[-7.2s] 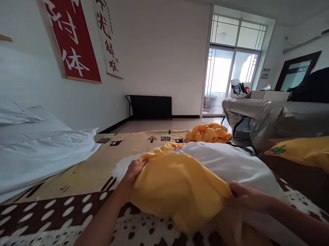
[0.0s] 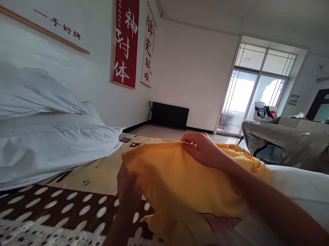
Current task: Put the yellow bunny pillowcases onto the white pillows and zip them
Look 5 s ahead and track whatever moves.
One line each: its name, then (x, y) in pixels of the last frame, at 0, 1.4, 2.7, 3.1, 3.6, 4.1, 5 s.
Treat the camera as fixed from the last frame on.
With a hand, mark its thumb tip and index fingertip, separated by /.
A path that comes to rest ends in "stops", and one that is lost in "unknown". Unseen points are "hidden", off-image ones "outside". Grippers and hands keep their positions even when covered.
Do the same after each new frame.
yellow bunny pillowcase: (185, 181) (188, 194) (189, 194) (190, 192) (190, 197) (187, 199) (194, 200)
left hand: (141, 164)/(143, 159) (158, 164)/(152, 166) (162, 166)/(156, 164) (157, 163)/(155, 163) (147, 161)/(148, 160) (150, 164)/(144, 158) (156, 171)/(155, 165)
right hand: (186, 146)/(186, 151) (166, 158)/(168, 162) (167, 155)/(169, 162) (176, 155)/(176, 161) (167, 160)/(174, 169) (164, 162)/(164, 166) (163, 166)/(173, 169)

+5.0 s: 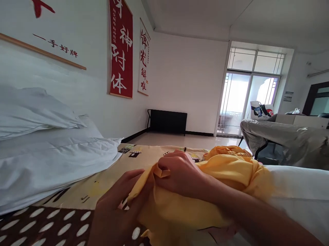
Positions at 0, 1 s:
yellow bunny pillowcase: (190, 208) (185, 214)
left hand: (150, 182)/(150, 175) (151, 183)/(146, 189)
right hand: (158, 176)/(169, 178) (150, 180)/(166, 187)

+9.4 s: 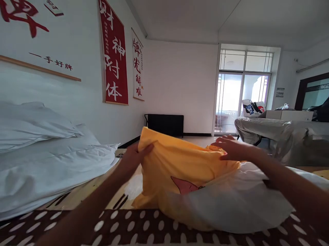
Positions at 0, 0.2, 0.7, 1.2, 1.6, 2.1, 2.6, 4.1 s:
yellow bunny pillowcase: (180, 167) (177, 166) (177, 166) (176, 165) (175, 167) (177, 174) (176, 176) (173, 193)
white pillow: (244, 198) (264, 192) (254, 186) (246, 190) (247, 190) (242, 192) (251, 191) (274, 186)
left hand: (153, 144)/(151, 150) (150, 141)/(147, 149) (144, 138)/(144, 142) unknown
right hand: (217, 157)/(210, 148) (192, 152)/(189, 142) (201, 145)/(200, 151) (203, 148)/(201, 147) (197, 153)/(192, 155) (197, 150)/(200, 156) (199, 145)/(201, 151) (195, 172)/(190, 174)

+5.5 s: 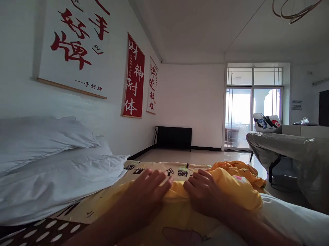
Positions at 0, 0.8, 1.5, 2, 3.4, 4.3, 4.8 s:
yellow bunny pillowcase: (179, 212) (178, 207) (179, 203) (181, 201) (150, 166) (136, 194) (136, 193)
white pillow: (283, 220) (283, 220) (283, 220) (283, 220) (254, 225) (211, 224) (202, 213)
left hand: (157, 196)/(169, 189) (160, 195)/(164, 200) (162, 193)/(168, 193) (162, 205)/(169, 200) (148, 124)/(136, 135) (127, 164)/(110, 173) (131, 168)/(122, 178)
right hand: (192, 188)/(189, 193) (187, 187)/(186, 191) (192, 184)/(189, 186) (192, 177)/(191, 181) (211, 141)/(212, 137) (202, 172)/(200, 170) (199, 168)/(198, 167)

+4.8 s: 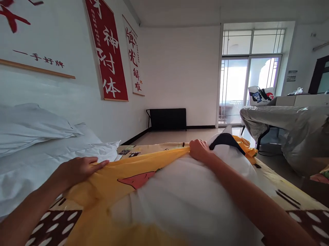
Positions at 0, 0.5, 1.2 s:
yellow bunny pillowcase: (121, 183) (131, 183) (130, 184)
white pillow: (198, 195) (214, 198) (211, 197)
left hand: (110, 157)/(101, 169) (203, 190)/(197, 167) (177, 170)/(171, 163)
right hand: (194, 147)/(192, 147) (196, 147)/(196, 148) (188, 155)/(188, 155)

